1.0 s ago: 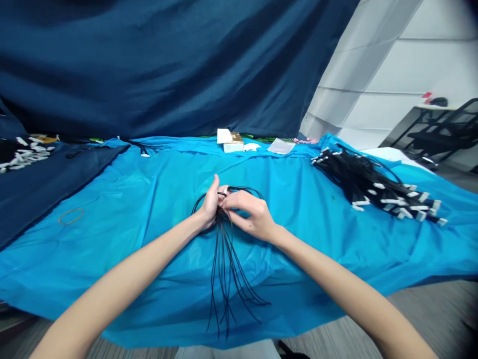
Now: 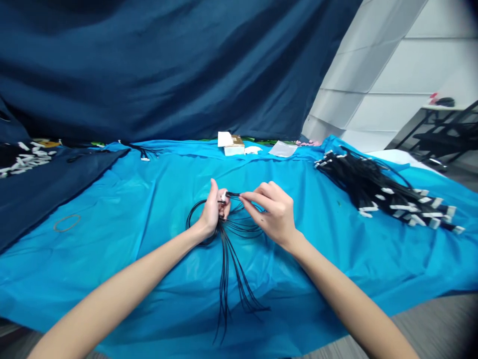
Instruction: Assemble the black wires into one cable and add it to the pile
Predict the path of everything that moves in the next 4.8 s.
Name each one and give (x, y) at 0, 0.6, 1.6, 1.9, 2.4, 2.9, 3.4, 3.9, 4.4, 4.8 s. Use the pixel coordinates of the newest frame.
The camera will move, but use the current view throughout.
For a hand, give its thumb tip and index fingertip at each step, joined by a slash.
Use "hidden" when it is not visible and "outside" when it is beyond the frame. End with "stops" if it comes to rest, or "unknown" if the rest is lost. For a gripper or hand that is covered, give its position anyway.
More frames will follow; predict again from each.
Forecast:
black wire bundle with white connector: (225, 223) (224, 226) (225, 229) (226, 230) (226, 232) (216, 226) (215, 225) (217, 228) (218, 230) (219, 225)
left hand: (214, 179)/(227, 204) (213, 182)/(226, 205) (215, 184)/(225, 206) (216, 185)/(226, 207) (221, 188)/(228, 211) (207, 177)/(222, 199) (212, 179)/(226, 201) (215, 181)/(228, 203) stops
right hand: (243, 201)/(240, 199) (239, 204)/(239, 207) (237, 200)/(239, 207) (237, 200)/(238, 208) (234, 208)/(234, 211) (224, 229)/(218, 222) (226, 224)/(220, 222) (224, 224)/(217, 221) (222, 227)/(216, 224) (240, 201)/(234, 199)

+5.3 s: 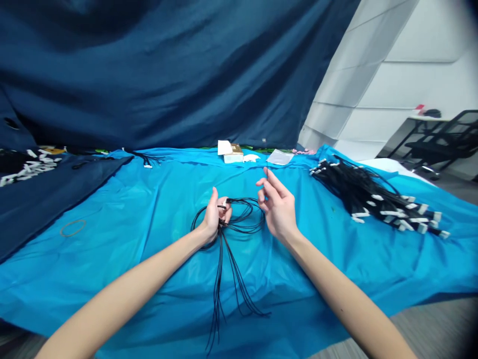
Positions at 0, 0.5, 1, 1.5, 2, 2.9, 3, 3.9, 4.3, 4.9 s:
right hand: (264, 184)/(262, 170) (244, 206)/(240, 205) (242, 208)/(238, 208) (241, 210)/(236, 208) (236, 210)/(235, 209) (235, 211)/(235, 213) (235, 211)/(234, 211) (225, 230)/(220, 229) (243, 201)/(239, 200) (246, 205)/(241, 202)

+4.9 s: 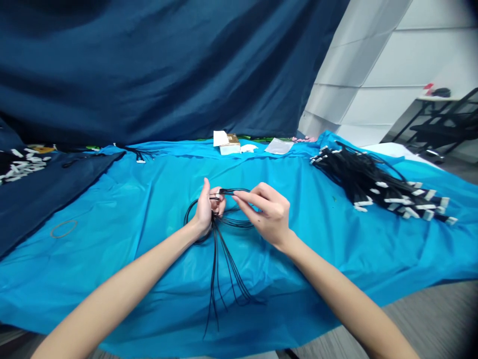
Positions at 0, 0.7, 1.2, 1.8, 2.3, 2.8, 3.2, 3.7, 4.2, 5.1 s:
left hand: (206, 176)/(222, 200) (202, 178)/(217, 199) (201, 177)/(215, 197) (202, 180)/(216, 199) (210, 183)/(222, 204) (211, 183)/(222, 206) (214, 185)/(225, 207) (216, 184)/(224, 207) (202, 175)/(218, 197) (207, 180)/(221, 200)
right hand: (239, 198)/(235, 195) (236, 201)/(235, 202) (235, 202)/(235, 206) (237, 198)/(236, 204) (232, 204)/(227, 201) (229, 205)/(231, 205) (230, 204)/(231, 208) (230, 203)/(229, 206) (221, 226)/(215, 225) (219, 222)/(212, 220)

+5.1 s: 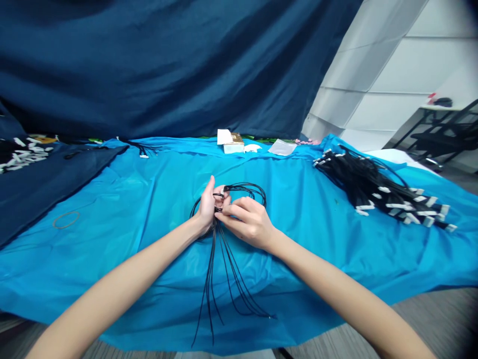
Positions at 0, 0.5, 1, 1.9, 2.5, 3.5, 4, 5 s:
right hand: (223, 218)/(217, 217) (223, 219)/(216, 217) (257, 178)/(248, 176) (242, 199)/(239, 200) (241, 200)/(239, 202) (236, 202)/(232, 200) (224, 225)/(218, 225) (274, 171)/(272, 162)

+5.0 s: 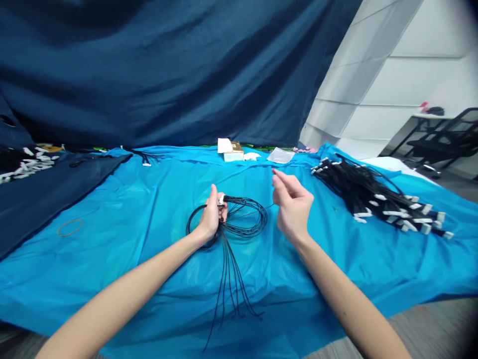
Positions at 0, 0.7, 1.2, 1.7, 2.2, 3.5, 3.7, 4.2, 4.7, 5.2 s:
left hand: (215, 184)/(224, 207) (208, 187)/(222, 206) (211, 186)/(224, 207) (220, 189)/(228, 212) (221, 189)/(230, 212) (214, 185)/(225, 207) (215, 185)/(225, 206) (214, 184)/(227, 206) (207, 179)/(221, 202) (206, 179)/(222, 203)
right hand: (273, 181)/(270, 172) (237, 207)/(237, 212) (238, 210)/(233, 208) (236, 212)/(232, 210) (235, 212)/(233, 209) (224, 229)/(217, 228) (223, 228)/(218, 226) (252, 191)/(245, 189) (244, 202)/(243, 202) (243, 204)/(241, 206)

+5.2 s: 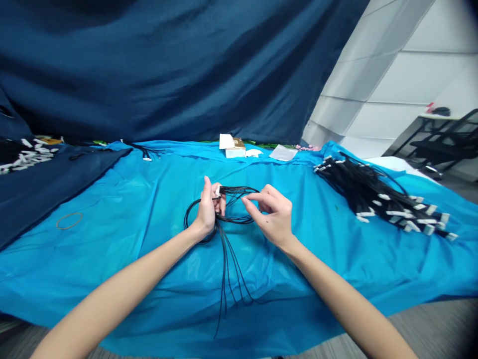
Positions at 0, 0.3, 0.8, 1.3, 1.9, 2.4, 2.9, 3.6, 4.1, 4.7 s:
black wire bundle with white connector: (221, 219) (222, 219) (223, 222) (224, 223) (226, 228) (222, 225) (223, 227) (226, 224) (225, 220) (223, 220)
left hand: (208, 174)/(224, 199) (208, 174)/(224, 199) (213, 177)/(225, 200) (214, 179)/(226, 201) (222, 184)/(229, 208) (218, 177)/(224, 201) (219, 178)/(223, 202) (220, 180)/(226, 204) (209, 178)/(223, 198) (206, 180)/(221, 197)
right hand: (246, 200)/(244, 202) (245, 201)/(243, 202) (242, 204)/(238, 202) (242, 203)/(239, 203) (236, 209)/(232, 209) (229, 221)/(224, 219) (226, 229)/(221, 228) (250, 190)/(248, 190) (248, 199)/(242, 197) (242, 203)/(240, 207)

